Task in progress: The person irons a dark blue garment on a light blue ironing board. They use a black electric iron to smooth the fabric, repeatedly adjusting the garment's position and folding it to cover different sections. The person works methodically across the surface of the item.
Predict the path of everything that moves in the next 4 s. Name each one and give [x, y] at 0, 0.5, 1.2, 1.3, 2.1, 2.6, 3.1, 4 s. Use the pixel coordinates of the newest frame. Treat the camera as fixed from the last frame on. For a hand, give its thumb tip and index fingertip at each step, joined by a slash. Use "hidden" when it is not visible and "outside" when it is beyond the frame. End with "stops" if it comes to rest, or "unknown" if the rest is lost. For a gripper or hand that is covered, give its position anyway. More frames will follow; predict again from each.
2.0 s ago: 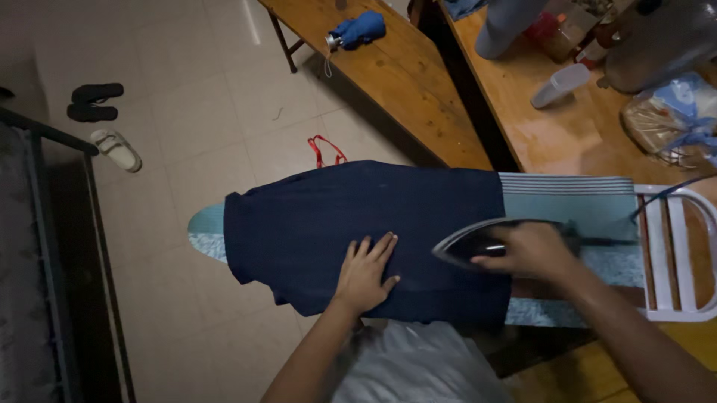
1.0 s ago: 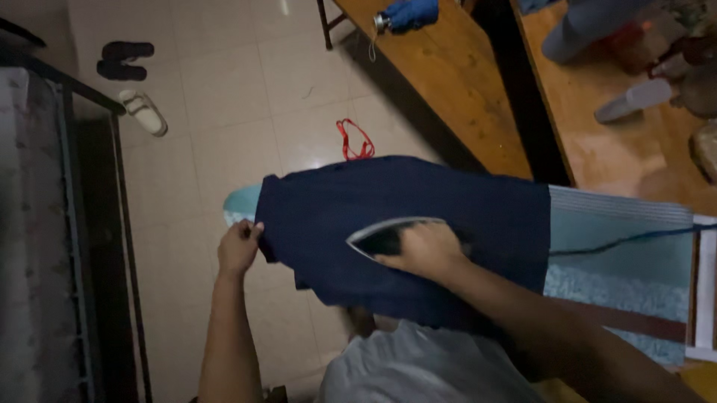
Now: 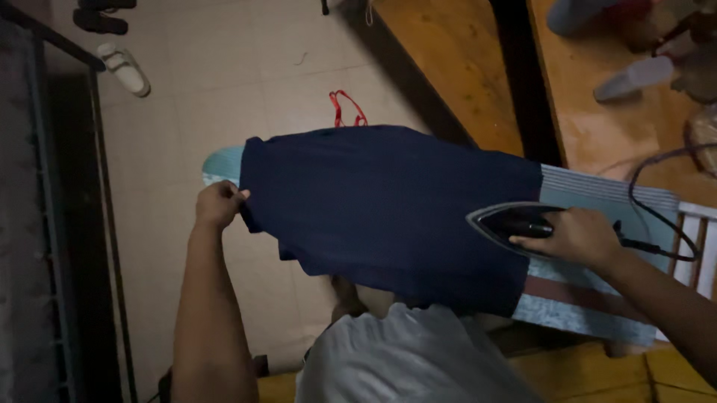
black electric iron: [536, 229] [381, 216] [307, 205] [306, 202] [524, 228] [432, 228] [324, 204] [537, 216]
right hand: [516, 247]/[551, 233] [357, 237]/[395, 229] [278, 220]/[312, 210] [273, 214]/[306, 205] [502, 245]/[534, 228] [411, 249]/[440, 229] [296, 224]/[326, 208] [525, 195]/[556, 213]

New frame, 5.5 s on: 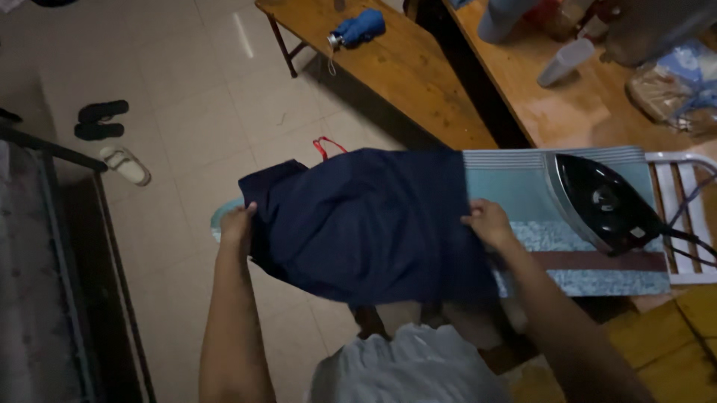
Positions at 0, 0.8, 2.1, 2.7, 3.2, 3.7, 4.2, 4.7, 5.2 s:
black electric iron: [605, 205] [605, 205] [605, 205] [605, 205] [605, 205] [605, 205] [593, 203] [547, 213] [412, 217]
dark blue garment: [367, 226] [362, 235] [378, 235] [380, 229] [386, 235] [394, 235] [378, 233] [378, 233] [364, 248]
left hand: [255, 203]/[256, 207] [262, 207]/[265, 204] [268, 219]/[267, 214] [271, 216]/[271, 219] [273, 236]/[268, 238] [256, 220]/[254, 227] [344, 238]/[330, 207] [247, 225]/[228, 221] [226, 230]/[226, 233]
right hand: [459, 216]/[468, 210] [452, 225]/[456, 230] [485, 244]/[503, 246] [490, 221]/[508, 226] [507, 309]/[514, 316] [552, 249]/[550, 258] [577, 211]/[599, 205] [530, 208]/[549, 202] [393, 228]/[424, 219]

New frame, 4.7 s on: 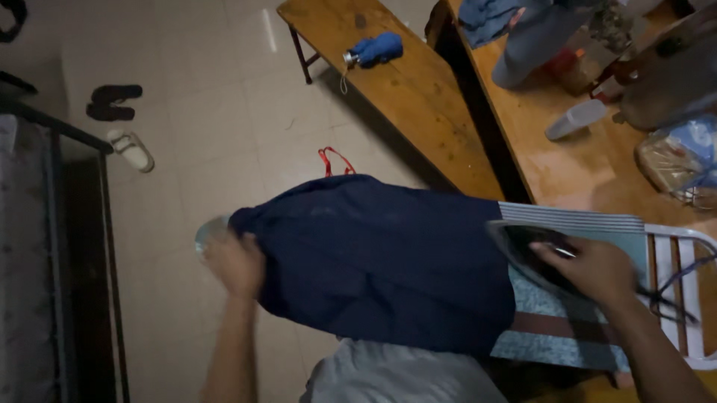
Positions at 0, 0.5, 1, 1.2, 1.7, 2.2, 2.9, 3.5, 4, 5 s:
black electric iron: [555, 260] [417, 248] [322, 242] [299, 238] [314, 239] [455, 247] [578, 267] [587, 270] stops
dark blue garment: [379, 265] [364, 271] [365, 269] [367, 265] [371, 262] [362, 267] [370, 257] [370, 253] [376, 251] [377, 265]
left hand: [249, 235]/[231, 229] [228, 234]/[228, 236] [234, 235]/[233, 240] [235, 233]/[233, 239] [238, 233]/[234, 239] [232, 233]/[230, 239] [236, 228]/[234, 233] [238, 237]/[236, 236] [235, 240]/[230, 238] [424, 298]/[429, 266]
right hand: [537, 252]/[558, 247] [396, 256]/[428, 250] [292, 249]/[329, 244] [266, 244]/[302, 239] [283, 250]/[316, 242] [432, 249]/[465, 244] [567, 249]/[614, 238] [484, 355]/[500, 370] [507, 246]/[518, 225] [490, 224]/[489, 209]

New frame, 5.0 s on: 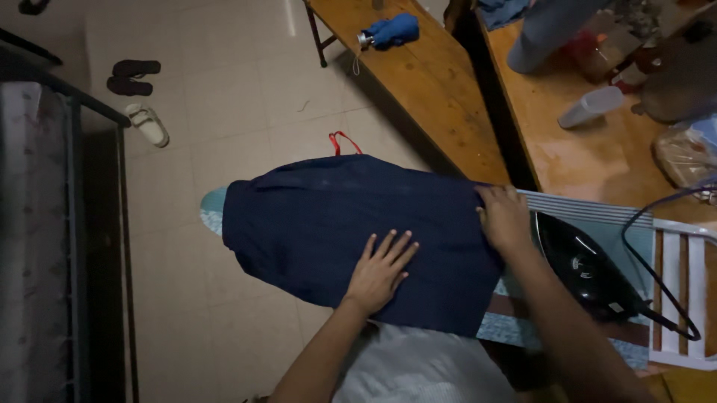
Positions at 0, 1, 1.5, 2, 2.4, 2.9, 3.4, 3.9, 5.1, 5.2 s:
black electric iron: [583, 269] [578, 265] [494, 232] [394, 216] [332, 209] [440, 219] [398, 225] [305, 211] [324, 208] [353, 212]
left hand: [409, 275]/[415, 243] [246, 208]/[216, 199] [231, 205]/[220, 208] [228, 208]/[217, 209] [225, 208]/[216, 211] [226, 208]/[218, 211] [224, 207]/[217, 209] [229, 207]/[222, 210] stops
right hand: [481, 206]/[480, 190] [566, 240]/[591, 254] [473, 235]/[495, 229] [370, 229]/[404, 222] [305, 217]/[338, 215] [419, 223]/[454, 224] [382, 250]/[410, 233] [280, 233]/[311, 221] [299, 217]/[333, 213] [327, 218]/[362, 215]

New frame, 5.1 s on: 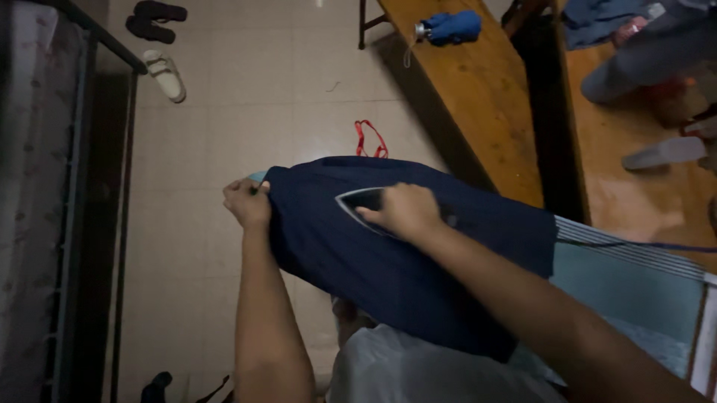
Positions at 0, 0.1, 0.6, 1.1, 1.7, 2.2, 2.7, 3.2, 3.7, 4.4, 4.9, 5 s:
black electric iron: [392, 210] [423, 220] [557, 262] [653, 295] [664, 297] stops
dark blue garment: [410, 253] [408, 253] [399, 249] [403, 240] [414, 239] [423, 241] [422, 241] [423, 243] [420, 246] [408, 245] [413, 248] [413, 248]
left hand: [267, 186]/[258, 186] [267, 186]/[257, 186] [263, 185]/[255, 186] [273, 181]/[239, 177] [282, 214]/[279, 214] [284, 206]/[283, 209] [378, 252]/[374, 221] [434, 265]/[441, 233] [301, 196]/[271, 179] [283, 207]/[266, 194] stops
right hand: [360, 216]/[395, 215] [390, 221]/[426, 223] [535, 237]/[565, 261] [622, 264]/[679, 262] [519, 357]/[522, 365] [561, 276]/[570, 270] [555, 272]/[555, 281] [537, 261]/[550, 249] [531, 264]/[548, 233] [560, 288]/[575, 299] [538, 290]/[547, 306] [536, 289]/[542, 304]

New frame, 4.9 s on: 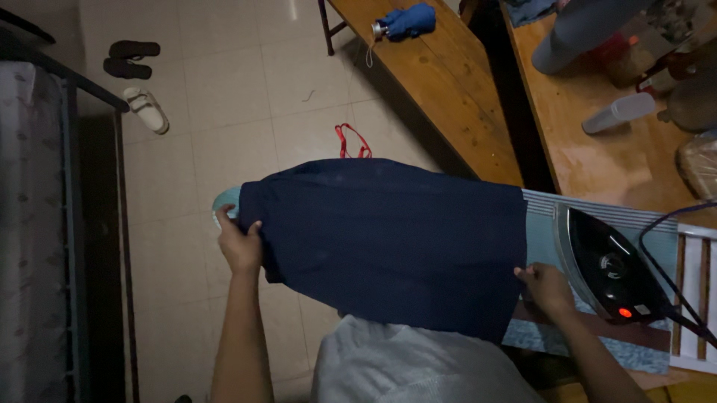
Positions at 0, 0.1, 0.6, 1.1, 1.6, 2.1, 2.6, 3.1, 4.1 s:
black electric iron: [608, 266] [608, 266] [612, 267] [512, 246] [416, 228] [324, 216] [354, 223] [486, 236] [296, 224]
left hand: [259, 223]/[232, 207] [257, 222]/[233, 208] [262, 219]/[233, 212] [254, 218]/[241, 218] [240, 213]/[208, 203] [241, 212]/[216, 208] [244, 209]/[234, 214] [242, 209]/[233, 216] [236, 207]/[230, 216]
right hand: [518, 271]/[529, 287] [516, 271]/[524, 285] [601, 250]/[629, 264] [497, 264]/[525, 250] [403, 257]/[430, 236] [311, 236]/[342, 228] [347, 238]/[382, 236] [483, 249]/[509, 233] [296, 244]/[327, 231]

